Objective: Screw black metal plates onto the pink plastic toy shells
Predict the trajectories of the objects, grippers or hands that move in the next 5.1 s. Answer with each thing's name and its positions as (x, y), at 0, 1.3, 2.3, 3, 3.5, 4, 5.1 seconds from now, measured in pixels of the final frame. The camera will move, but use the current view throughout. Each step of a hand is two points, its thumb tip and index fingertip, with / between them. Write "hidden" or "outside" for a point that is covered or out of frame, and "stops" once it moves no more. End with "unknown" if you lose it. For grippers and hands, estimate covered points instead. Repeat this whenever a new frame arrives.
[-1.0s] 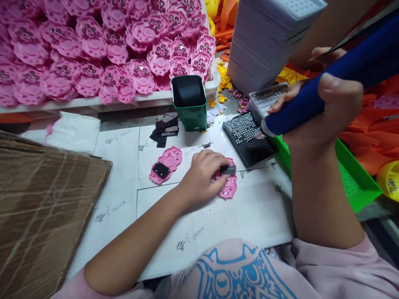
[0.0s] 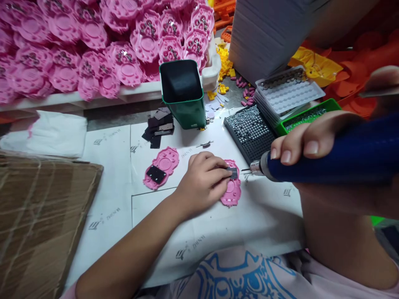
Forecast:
blue electric screwdriver: (334, 156) (285, 156) (300, 157) (370, 87) (367, 89) (339, 147) (282, 170)
pink toy shell with black plate: (230, 183) (230, 183) (231, 183) (232, 184) (233, 184) (238, 184) (239, 185)
left hand: (226, 176)/(233, 176) (233, 180)/(231, 180) (234, 215)/(233, 178) (236, 218)/(235, 177) (236, 217)/(236, 176) (238, 217)/(241, 176) (240, 210)/(240, 179)

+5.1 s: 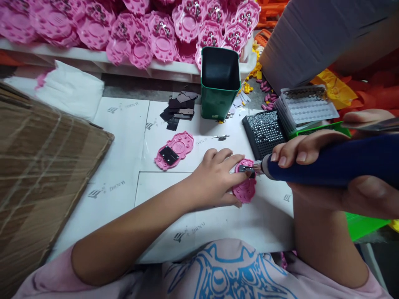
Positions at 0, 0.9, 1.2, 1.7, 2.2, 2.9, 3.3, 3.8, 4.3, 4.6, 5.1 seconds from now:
blue electric screwdriver: (334, 163) (383, 141) (396, 128) outside (398, 149) (361, 162) (358, 162) (343, 157) outside outside outside
pink toy shell with black plate: (244, 181) (249, 183) (249, 183) (250, 184) (248, 182) (247, 179) (247, 178) (247, 178) (247, 182) (246, 184) (240, 173)
left hand: (241, 205)/(246, 176) (243, 208)/(247, 175) (242, 197)/(252, 177) (246, 189)/(248, 178) (242, 192)/(244, 168) (243, 191)/(238, 170) (243, 191)/(238, 170) (243, 190)/(237, 170) (240, 211)/(243, 180) (226, 195)/(248, 188) (241, 192)/(238, 178)
right hand: (362, 184)/(344, 156) outside outside outside/(398, 100) outside (392, 185)/(374, 118) (368, 184)/(358, 119) (343, 178)/(333, 126) outside outside outside/(383, 116)

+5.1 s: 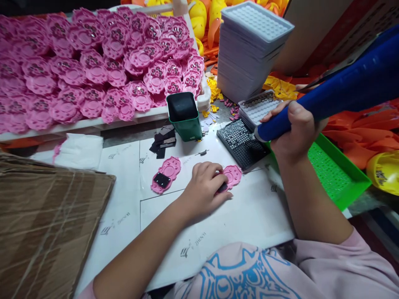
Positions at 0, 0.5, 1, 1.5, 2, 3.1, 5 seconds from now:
blue electric screwdriver: (334, 93) (327, 110) (284, 143) (278, 142) (275, 143) (285, 149) (295, 162)
pink toy shell with black plate: (227, 179) (226, 177) (223, 172) (221, 172) (221, 172) (220, 172) (167, 194)
left hand: (231, 196)/(227, 185) (213, 195)/(227, 177) (232, 194)/(222, 175) (232, 193)/(221, 176) (232, 193)/(221, 175) (225, 190)/(218, 175) unknown
right hand: (292, 104)/(292, 112) (313, 107)/(314, 96) (280, 153)/(271, 116) (269, 156)/(264, 119) (271, 153)/(265, 120) (291, 158)/(282, 115) (302, 162)/(306, 123)

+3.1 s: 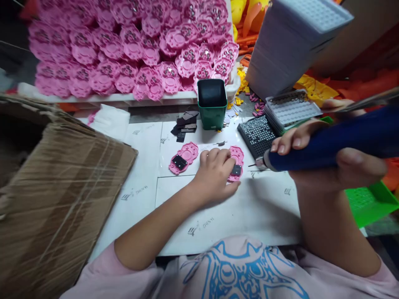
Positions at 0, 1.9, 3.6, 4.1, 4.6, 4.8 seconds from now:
blue electric screwdriver: (334, 145) (326, 165) hidden (362, 162) (360, 164) (350, 161)
pink toy shell with black plate: (235, 164) (185, 173) stops
pink toy shell: hidden hidden hidden (128, 107) (204, 167) (223, 172)
right hand: (339, 155)/(338, 108) (335, 165)/(349, 125) unknown

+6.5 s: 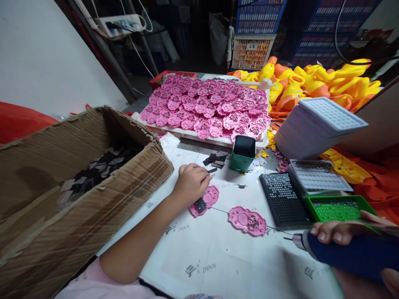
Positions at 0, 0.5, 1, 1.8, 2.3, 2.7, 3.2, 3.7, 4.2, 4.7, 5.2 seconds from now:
blue electric screwdriver: (352, 252) (367, 254) outside outside outside outside outside outside (372, 241) (348, 231) (331, 227)
black metal plate: (211, 171) (217, 179) (242, 222) (253, 226) (248, 225) (245, 228) (246, 226) (247, 224) (249, 224) stops
left hand: (209, 177)/(210, 179) (214, 181)/(220, 177) (239, 223)/(243, 227) (248, 234)/(254, 224) (245, 233)/(249, 226) (245, 236)/(244, 232) (247, 237)/(252, 228) (240, 228)/(251, 222) (245, 232)/(249, 227) (245, 230)/(252, 227) (245, 233)/(253, 232)
right hand: (371, 265)/(349, 242) (398, 279)/(374, 222) (394, 275)/(370, 216) (386, 268)/(367, 215) (383, 228)/(383, 204) (369, 178)/(371, 185) (361, 180)/(367, 178) (380, 189)/(382, 189) (393, 250)/(370, 201) (364, 248)/(350, 202) (343, 245)/(334, 202)

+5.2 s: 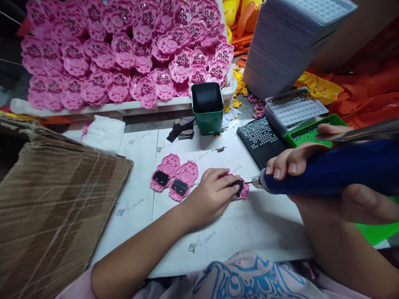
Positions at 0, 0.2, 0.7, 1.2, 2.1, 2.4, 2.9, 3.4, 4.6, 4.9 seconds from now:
blue electric screwdriver: (334, 172) (329, 174) (321, 176) (324, 179) (319, 178) (317, 176) (306, 178) (289, 194) outside outside
pink toy shell: (234, 186) (234, 187) (234, 187) (234, 190) (236, 189) (236, 189) (237, 188) (237, 190) (234, 211) (235, 211)
black metal plate: (238, 188) (237, 188) (238, 190) (237, 191) (238, 189) (238, 189) (239, 188) (239, 188) (237, 201) (237, 201)
left hand: (234, 196)/(242, 191) (234, 195)/(241, 192) (235, 199)/(241, 193) (235, 199)/(240, 196) (236, 196)/(238, 196) (236, 196)/(238, 196) (237, 196)/(238, 196) (240, 197)/(240, 198) (235, 206)/(234, 197) (236, 207)/(234, 197)
right hand: (353, 192)/(336, 134) (348, 202)/(324, 168) (338, 201)/(316, 139) (349, 212)/(317, 139) (347, 217)/(315, 142) (338, 207)/(312, 141) (325, 208)/(300, 145) (285, 217)/(268, 162) (387, 103)/(387, 93) (380, 107)/(384, 96)

